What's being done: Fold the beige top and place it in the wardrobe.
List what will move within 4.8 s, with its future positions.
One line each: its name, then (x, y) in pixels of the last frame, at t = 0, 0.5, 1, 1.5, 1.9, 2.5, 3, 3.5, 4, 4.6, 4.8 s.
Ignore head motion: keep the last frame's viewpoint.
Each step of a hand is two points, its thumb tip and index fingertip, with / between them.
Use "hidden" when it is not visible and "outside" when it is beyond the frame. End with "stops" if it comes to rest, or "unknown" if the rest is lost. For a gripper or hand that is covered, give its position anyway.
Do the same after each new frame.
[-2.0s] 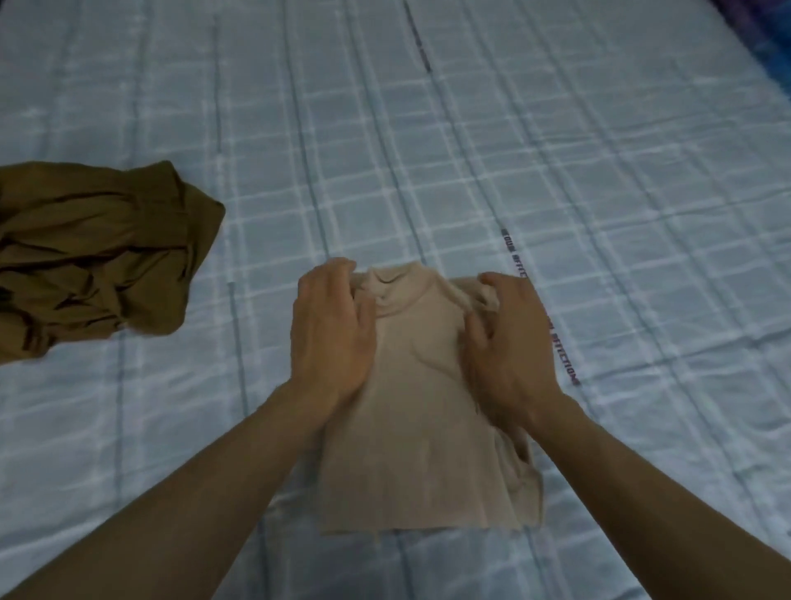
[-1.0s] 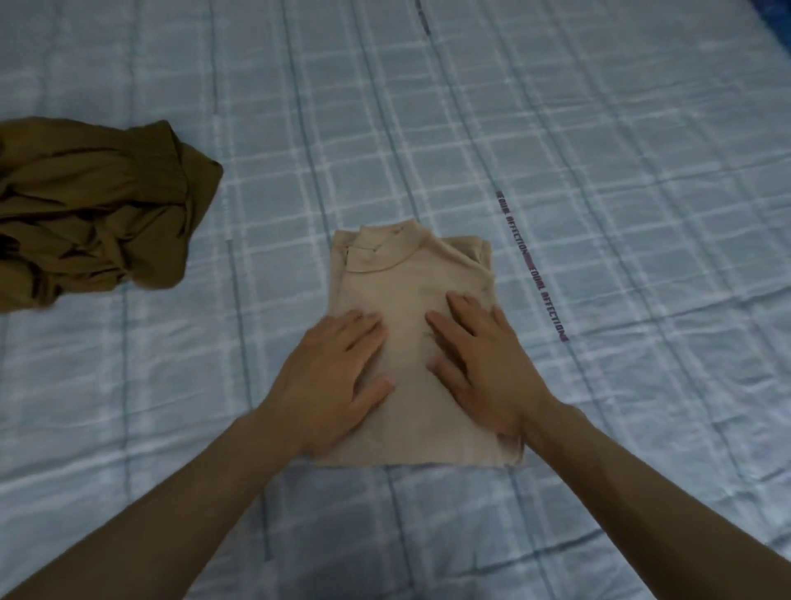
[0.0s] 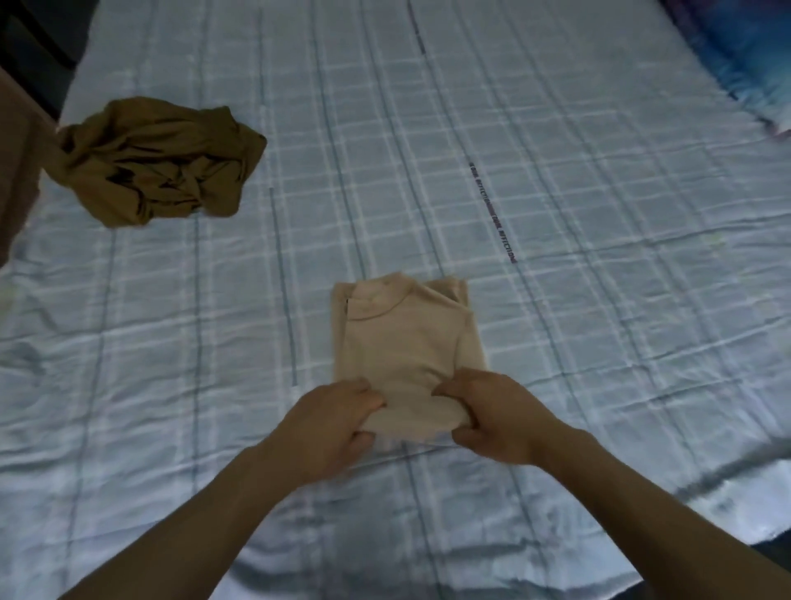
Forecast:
beige top: (409, 359) (404, 314) (409, 308) (408, 310) (413, 309) (352, 171) hidden hidden hidden hidden hidden
left hand: (374, 432)/(378, 419) (358, 284)/(349, 272) (399, 328)/(394, 285) (400, 330)/(396, 290) (383, 339)/(402, 297) (178, 257)/(243, 192) unknown
right hand: (450, 433)/(431, 399) (439, 273)/(439, 257) (414, 317)/(418, 279) (418, 319)/(413, 283) (422, 333)/(416, 291) (456, 212)/(413, 142) unknown

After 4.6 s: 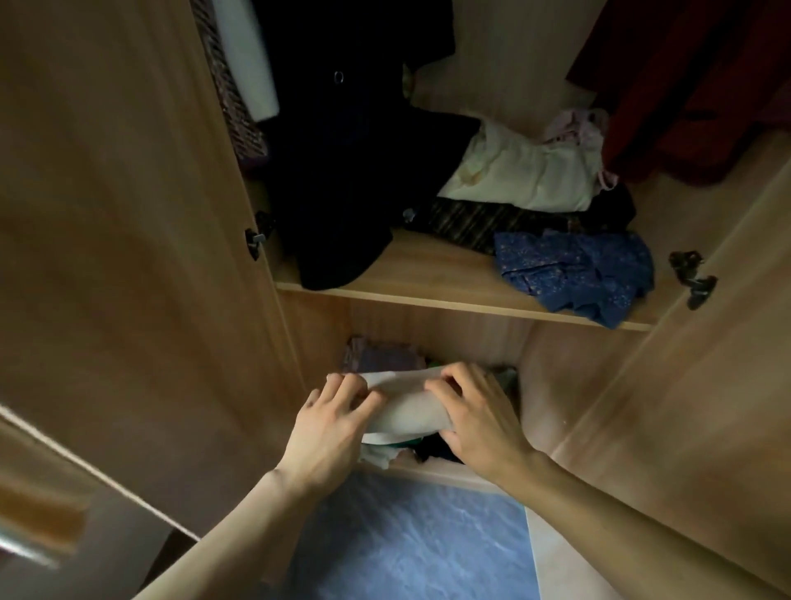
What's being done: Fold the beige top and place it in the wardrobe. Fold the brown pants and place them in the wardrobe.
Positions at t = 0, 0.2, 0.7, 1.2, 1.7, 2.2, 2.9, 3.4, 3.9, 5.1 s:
beige top: (403, 403) (401, 388) (391, 399) (398, 426) (402, 391) (399, 416) (392, 418) (399, 416) stops
left hand: (360, 439)/(373, 400) (366, 427)/(376, 388) (367, 421)/(377, 403) (373, 445)/(384, 430) (383, 405)/(389, 400) (395, 421)/(390, 408) (387, 425)/(381, 416) (371, 418)/(363, 415) (374, 463)/(367, 430) unknown
right hand: (447, 424)/(431, 387) (437, 400)/(423, 372) (409, 414)/(403, 394) (412, 438)/(405, 418) (413, 411)/(410, 395) (398, 419)/(403, 410) (396, 425)/(399, 408) (387, 423)/(391, 401) (417, 445)/(422, 400) unknown

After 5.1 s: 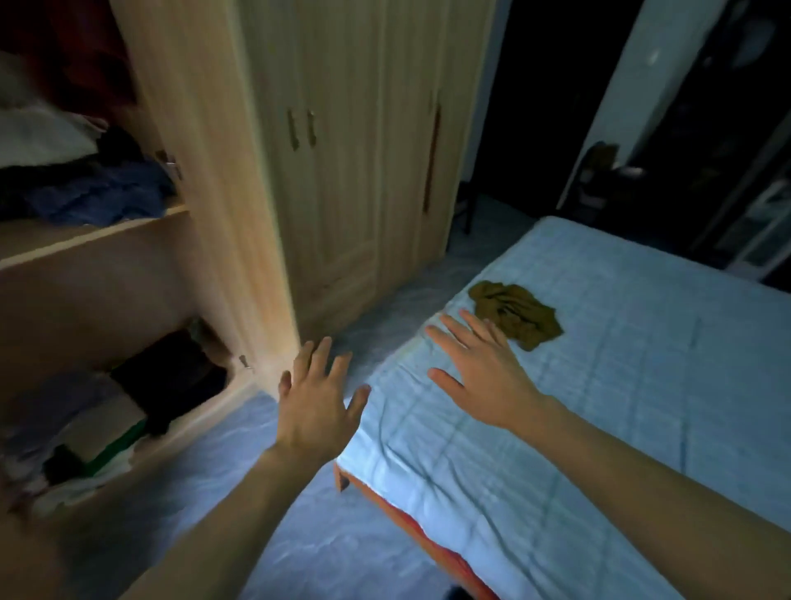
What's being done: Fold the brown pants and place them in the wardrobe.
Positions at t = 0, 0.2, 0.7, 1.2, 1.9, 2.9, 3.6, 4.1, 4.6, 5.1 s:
brown pants: (517, 312) (517, 312) (517, 312) (517, 312) (517, 312) (535, 285) (654, 252) (703, 283) (696, 321) (644, 346)
left hand: (366, 384)/(347, 356) (475, 374)/(449, 348) (569, 325)/(553, 294) (547, 302)/(537, 288) (543, 307)/(538, 303) (563, 295)/(567, 294) (681, 220)/(682, 213) (767, 212)/(760, 176) (746, 189)/(759, 187) (767, 172)/outside
right hand: (431, 369)/(433, 335) (538, 362)/(539, 329) (662, 323)/(662, 299) (608, 299)/(619, 282) (566, 310)/(573, 298) (575, 300)/(572, 294) (687, 216)/(681, 219) (784, 176)/(773, 185) outside (716, 296)/(740, 296)

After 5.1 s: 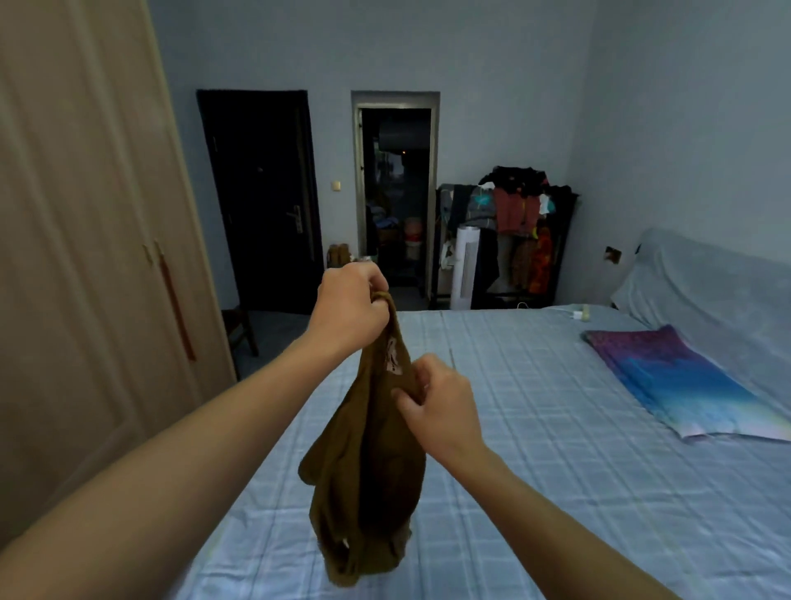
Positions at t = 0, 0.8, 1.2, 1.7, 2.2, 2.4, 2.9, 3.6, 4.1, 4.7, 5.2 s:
brown pants: (368, 458) (412, 418) (437, 400) (488, 407) (499, 438) (484, 446) (442, 422) (427, 400) (415, 380) (401, 415) (404, 406)
left hand: (375, 299)/(389, 289) (301, 262)/(317, 257) (311, 262)/(325, 255) (473, 279)/(453, 271) (523, 283)/(503, 232) (493, 281)/(507, 253) (378, 214)/(403, 211) (316, 232)/(324, 239) (314, 204)/(318, 229) (310, 262)/(307, 290) (329, 224)/(335, 245)
right hand: (395, 388)/(406, 384) (537, 286)/(528, 270) (563, 227)/(556, 214) (508, 223)/(496, 215) (508, 252)/(499, 242) (503, 271)/(494, 260) (519, 356)/(517, 355) (547, 231)/(534, 220) (535, 201)/(519, 204) (486, 213)/(477, 224) (507, 242)/(503, 260)

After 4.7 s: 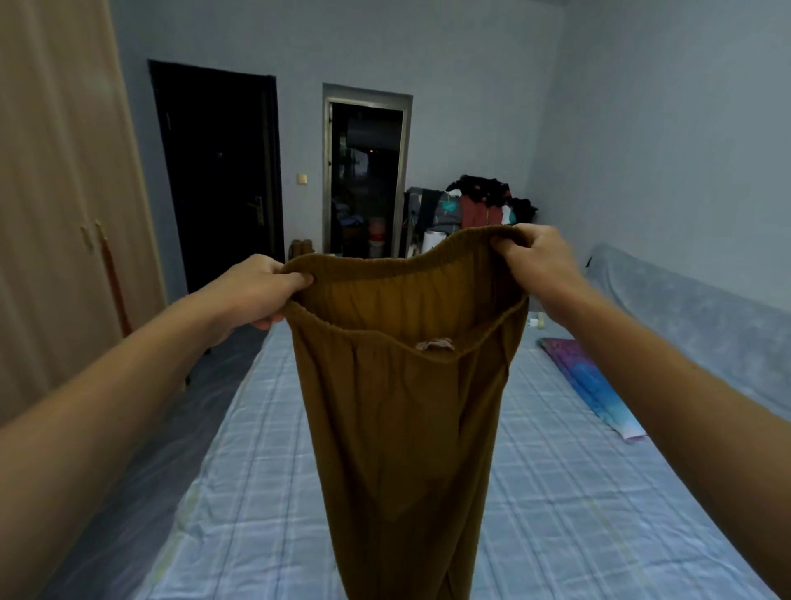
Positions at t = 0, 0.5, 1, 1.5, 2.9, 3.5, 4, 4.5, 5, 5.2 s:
brown pants: (405, 433) (408, 423) (457, 425) (498, 444) (535, 427) (409, 389) (374, 386) (366, 404) (361, 426) (362, 423)
left hand: (312, 270)/(306, 299) (339, 232)/(342, 253) (460, 217)/(444, 242) (522, 243)/(502, 263) (481, 237)/(468, 257) (351, 274)/(350, 289) (332, 313)/(330, 319) (336, 350)/(334, 352) (336, 380)/(328, 381) (342, 385)/(340, 377)
right hand: (495, 230)/(484, 241) (512, 261)/(505, 278) (499, 321)/(514, 349) (502, 334)/(510, 329) (630, 250)/(610, 249) (476, 306)/(466, 308) (434, 334)/(427, 334) (410, 353)/(409, 353) (392, 378)/(392, 374) (378, 384)/(377, 378)

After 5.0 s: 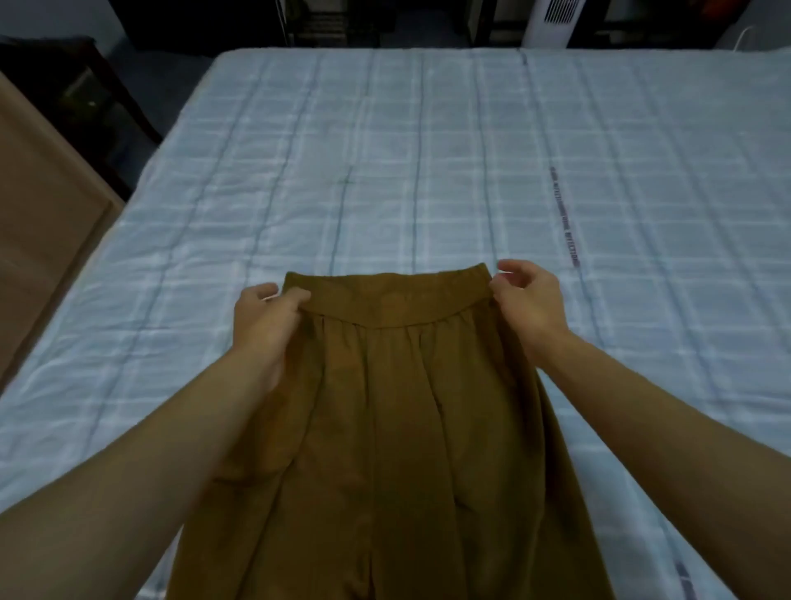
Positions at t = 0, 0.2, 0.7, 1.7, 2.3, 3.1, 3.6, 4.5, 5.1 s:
brown pants: (389, 458) (392, 456) (400, 439) (327, 426) (299, 460) outside outside outside outside
left hand: (307, 291)/(289, 288) (329, 311)/(322, 278) (351, 324)/(338, 280) (322, 246)/(327, 245) (310, 346)/(303, 306) outside outside outside outside
right hand: (497, 282)/(497, 263) (450, 305)/(449, 280) (440, 321)/(449, 281) (344, 307)/(327, 273) (286, 386)/(306, 317) outside outside unknown

